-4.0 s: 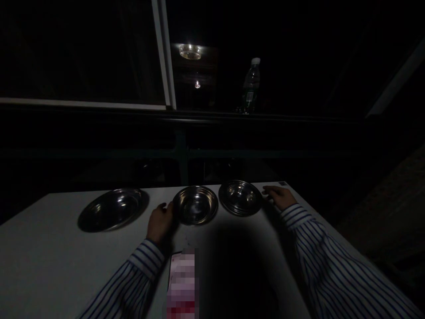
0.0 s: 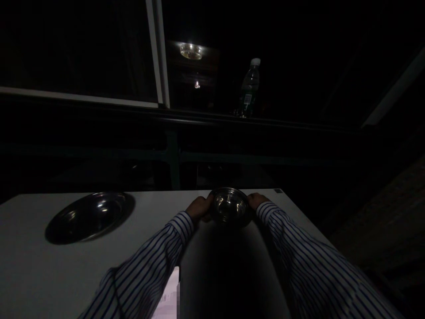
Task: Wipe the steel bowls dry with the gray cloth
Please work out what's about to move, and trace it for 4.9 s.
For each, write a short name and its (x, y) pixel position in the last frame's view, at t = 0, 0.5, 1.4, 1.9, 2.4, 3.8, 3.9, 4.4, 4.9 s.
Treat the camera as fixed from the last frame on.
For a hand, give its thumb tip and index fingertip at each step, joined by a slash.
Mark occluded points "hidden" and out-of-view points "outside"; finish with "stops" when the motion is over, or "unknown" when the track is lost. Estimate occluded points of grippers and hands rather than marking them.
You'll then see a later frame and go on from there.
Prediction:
steel bowl: (88, 217) (88, 217) (88, 219) (89, 219) (86, 218) (165, 219) (166, 219) (157, 223) (157, 223)
gray cloth: hidden (230, 278) hidden hidden hidden hidden (241, 284) (202, 236) (164, 244)
left hand: (212, 194)/(212, 208) (174, 203)/(176, 209) (73, 249)/(74, 246) (72, 248)/(76, 246) (48, 232)/(56, 232) (141, 229)/(139, 217) (143, 229)/(141, 218) (153, 234)/(153, 219) (158, 236)/(170, 235)
right hand: (247, 196)/(246, 200) (235, 173)/(231, 173) (88, 241)/(92, 238) (88, 243)/(96, 240) (85, 239)/(90, 237) unknown

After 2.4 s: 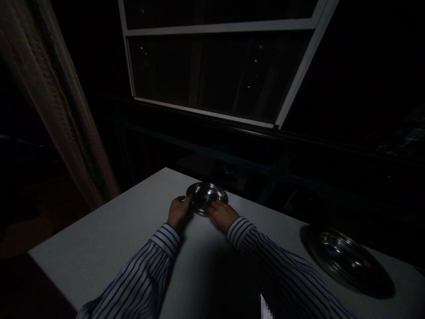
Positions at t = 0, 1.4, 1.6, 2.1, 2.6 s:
steel bowl: (207, 197) (261, 226) (261, 226) (277, 230) (277, 230)
gray cloth: hidden hidden outside (316, 269) (281, 254)
left hand: (191, 197)/(188, 198) (246, 226)/(239, 214) (247, 227)/(239, 214) (282, 241)/(270, 224) (293, 246)/(296, 250)

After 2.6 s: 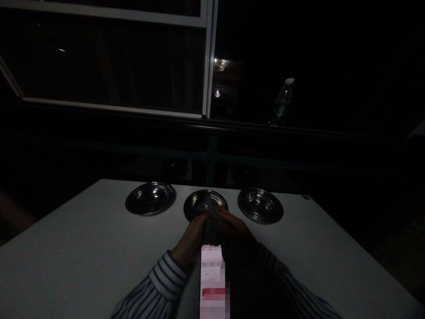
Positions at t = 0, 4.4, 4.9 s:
steel bowl: (205, 204) (204, 212) (204, 212)
gray cloth: (212, 222) (201, 230) (195, 234)
left hand: (213, 213)/(219, 215) (180, 207)/(184, 208) (180, 210)/(185, 213)
right hand: (219, 221)/(212, 209) (198, 238)/(194, 236) unknown

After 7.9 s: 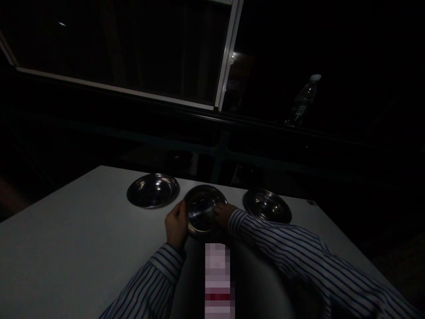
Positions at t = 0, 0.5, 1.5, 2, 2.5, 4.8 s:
right hand: (215, 222)/(215, 220) (194, 228)/(190, 221) unknown

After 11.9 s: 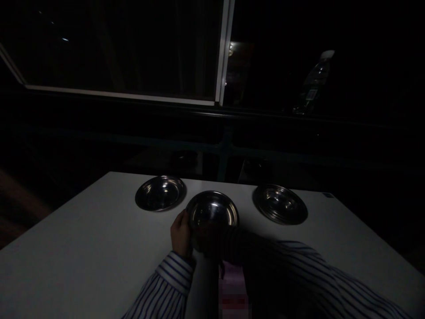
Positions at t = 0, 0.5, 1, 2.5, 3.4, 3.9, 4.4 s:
steel bowl: (212, 214) (211, 212) (213, 212) (211, 210) (222, 218) stops
gray cloth: hidden (195, 221) (194, 228) (212, 240) (251, 218) (292, 228) (284, 223)
left hand: (188, 212)/(190, 208) (185, 211)/(186, 207) (184, 211)/(191, 210) (190, 213)/(189, 208) (242, 209)/(235, 203) (291, 240)/(276, 204) (259, 202)/(241, 186)

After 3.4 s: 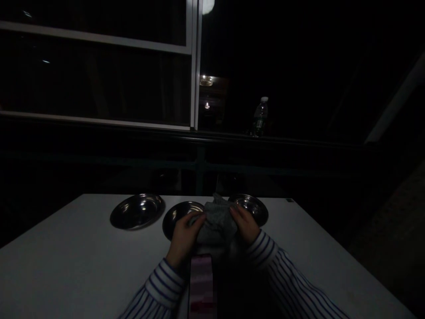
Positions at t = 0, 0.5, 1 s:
gray cloth: (216, 223) (244, 226) (240, 224)
left hand: (208, 216)/(205, 212) (242, 235)/(234, 209) (220, 208)/(209, 197)
right hand: (229, 207)/(221, 204) (255, 206)/(246, 211) unknown

